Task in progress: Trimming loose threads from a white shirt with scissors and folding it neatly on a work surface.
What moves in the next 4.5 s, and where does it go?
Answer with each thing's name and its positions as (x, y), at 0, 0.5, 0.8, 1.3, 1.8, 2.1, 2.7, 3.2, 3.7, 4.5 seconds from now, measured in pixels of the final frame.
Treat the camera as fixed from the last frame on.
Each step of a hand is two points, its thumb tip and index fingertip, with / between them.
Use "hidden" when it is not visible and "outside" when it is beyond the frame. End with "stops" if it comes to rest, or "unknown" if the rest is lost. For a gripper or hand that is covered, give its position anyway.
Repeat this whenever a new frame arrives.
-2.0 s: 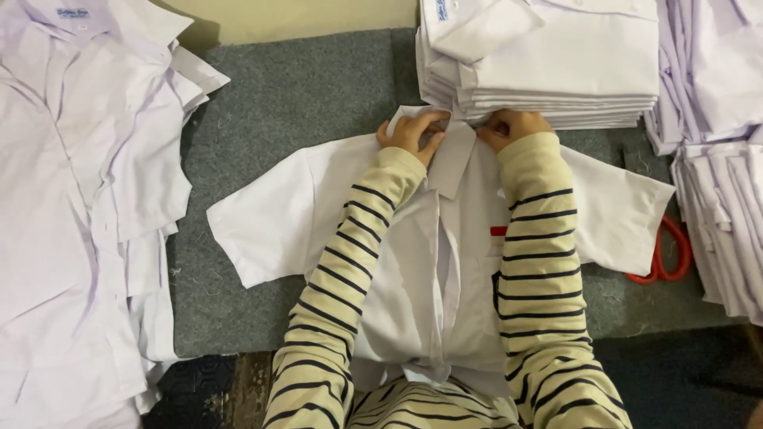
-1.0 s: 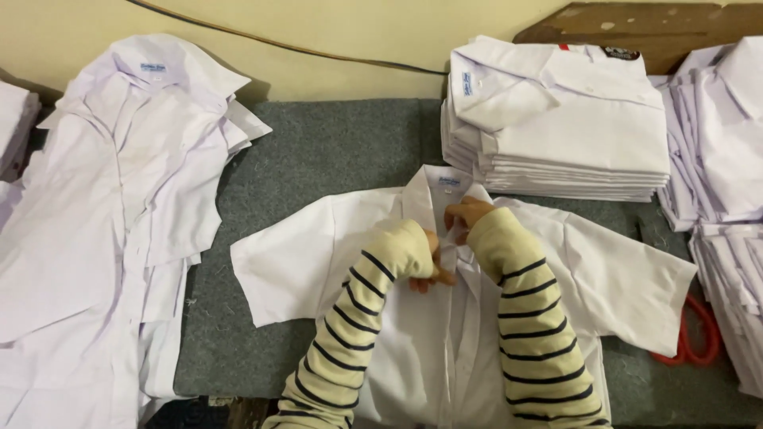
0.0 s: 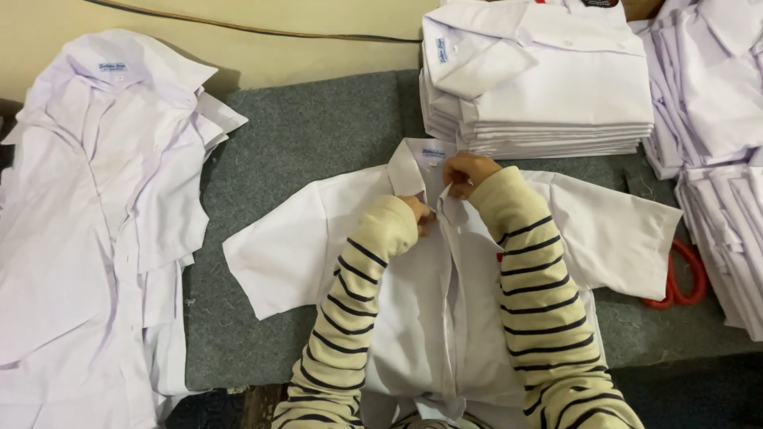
left hand: (432, 248)/(427, 221) (420, 237)/(435, 205) (437, 232)/(434, 216) (448, 210)/(439, 206) (447, 211)/(437, 198) (445, 209)/(435, 198) (444, 210)/(437, 196) (445, 204)/(434, 193) (447, 206)/(435, 196) (450, 208)/(441, 195)
right hand: (449, 193)/(448, 179) (449, 190)/(447, 178) (443, 192)/(445, 176) (444, 188)/(447, 175) (464, 198)/(476, 186) (439, 271)/(459, 261) (444, 351)/(461, 363) (460, 397)/(472, 406) (444, 406)/(447, 403) (458, 398)/(467, 387)

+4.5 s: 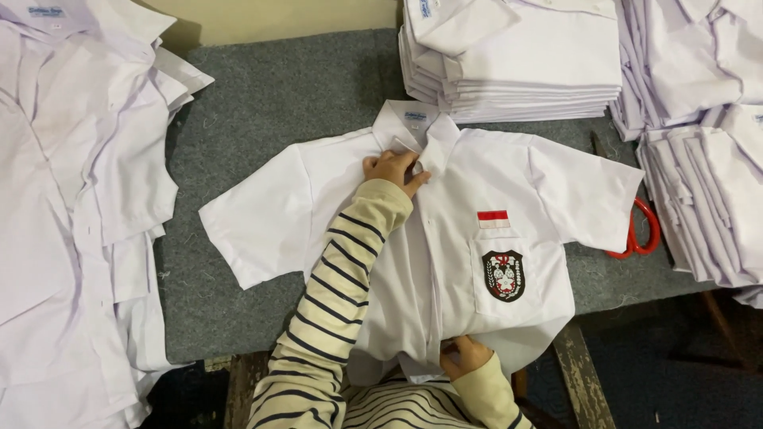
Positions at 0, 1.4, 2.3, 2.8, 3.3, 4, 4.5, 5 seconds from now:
white short-sleeved shirt with pocket badge: (423, 236) (425, 253) (420, 268) (421, 268) (421, 268) (420, 260) (426, 257) (425, 253)
left hand: (430, 174)/(419, 161) (321, 336)/(298, 341) (299, 372)/(290, 370) (320, 362)/(302, 358) (337, 361)/(313, 358) (306, 348)/(270, 337) (226, 290)/(220, 303) (342, 321)/(334, 322)
right hand: (440, 355)/(448, 345) (553, 312)/(580, 296) (565, 326)/(575, 339) (566, 309)/(583, 303) (429, 183)/(421, 175) (429, 160)/(425, 157) (438, 164)/(431, 159) (438, 164)/(432, 159)

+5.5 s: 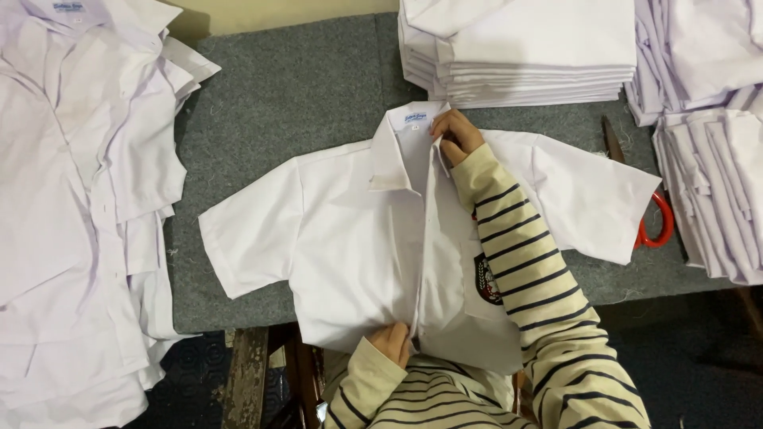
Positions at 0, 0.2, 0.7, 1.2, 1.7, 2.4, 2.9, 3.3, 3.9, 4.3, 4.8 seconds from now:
left hand: (408, 347)/(404, 341) (403, 307)/(404, 301) (406, 168)/(401, 134) (372, 142)/(371, 127) (376, 145)/(375, 130) (370, 132)/(366, 128) (376, 139)/(371, 127) (371, 130)/(367, 126) (366, 128)/(363, 127) (366, 129)/(362, 122) (384, 141)/(382, 122)
right hand: (449, 147)/(437, 143) (448, 148)/(435, 142) (441, 140)/(432, 137) (439, 139)/(428, 137) (409, 137)/(405, 134) (390, 135)/(397, 127) (388, 133)/(397, 123) (394, 134)/(400, 126) (390, 130)/(395, 115) (389, 127)/(390, 109) (393, 131)/(390, 105)

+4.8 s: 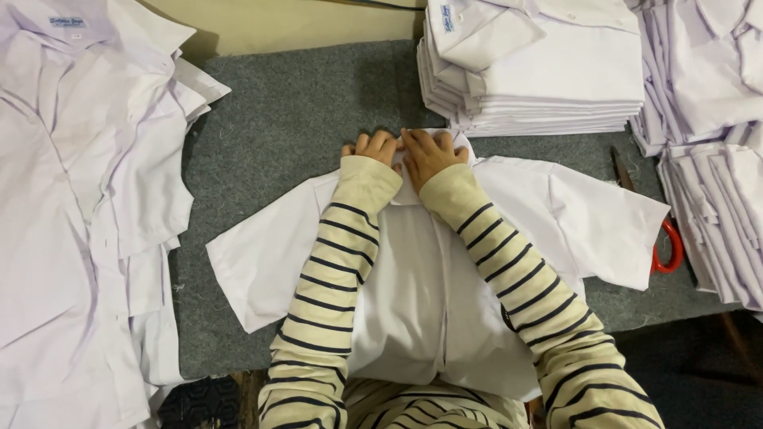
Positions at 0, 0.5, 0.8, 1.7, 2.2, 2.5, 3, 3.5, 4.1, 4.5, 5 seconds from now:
left hand: (397, 169)/(396, 150) (405, 157)/(405, 131) (394, 153)/(405, 144) (411, 136)/(398, 139) (432, 155)/(437, 147) (433, 154)/(445, 142) (449, 160)/(441, 154) stops
right hand: (409, 160)/(406, 135) (471, 134)/(461, 131) (439, 177)/(431, 171) (475, 177)/(481, 185) (484, 152)/(473, 144) (465, 156)/(467, 141) (453, 153)/(468, 146) (492, 162)/(502, 164) (481, 156)/(485, 159) (476, 157)/(485, 157) (473, 157)/(483, 156)

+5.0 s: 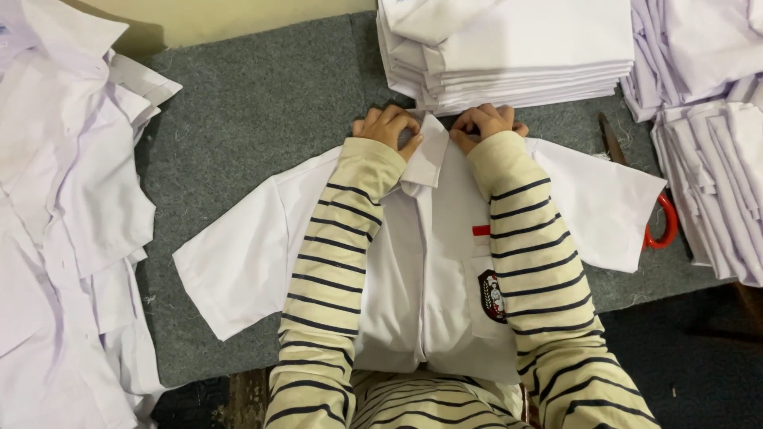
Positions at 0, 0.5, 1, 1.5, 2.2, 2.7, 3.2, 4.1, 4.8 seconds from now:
left hand: (419, 139)/(413, 136) (419, 137)/(411, 135) (420, 136)/(415, 132) (422, 135)/(416, 133) (392, 124)/(391, 136) (401, 134)/(394, 146) (421, 179)/(404, 163) (416, 176)/(420, 157) (400, 187)/(401, 172)
right hand: (450, 136)/(461, 134) (457, 154)/(471, 152) (441, 346)/(436, 344) (419, 356)/(435, 370) (443, 241)/(446, 241) (426, 174)/(432, 169) (427, 170)/(434, 164) (412, 181)/(428, 181) (441, 174)/(457, 192)

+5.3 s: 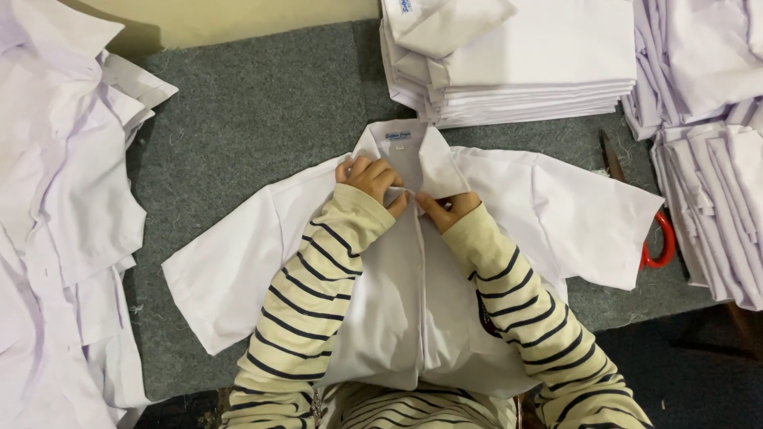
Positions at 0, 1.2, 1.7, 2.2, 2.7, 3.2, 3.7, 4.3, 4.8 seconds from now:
right hand: (420, 197)/(430, 198) (414, 193)/(420, 199) (414, 195)/(421, 190) (412, 198)/(424, 190) (412, 196)/(419, 195) (404, 201)/(419, 199) stops

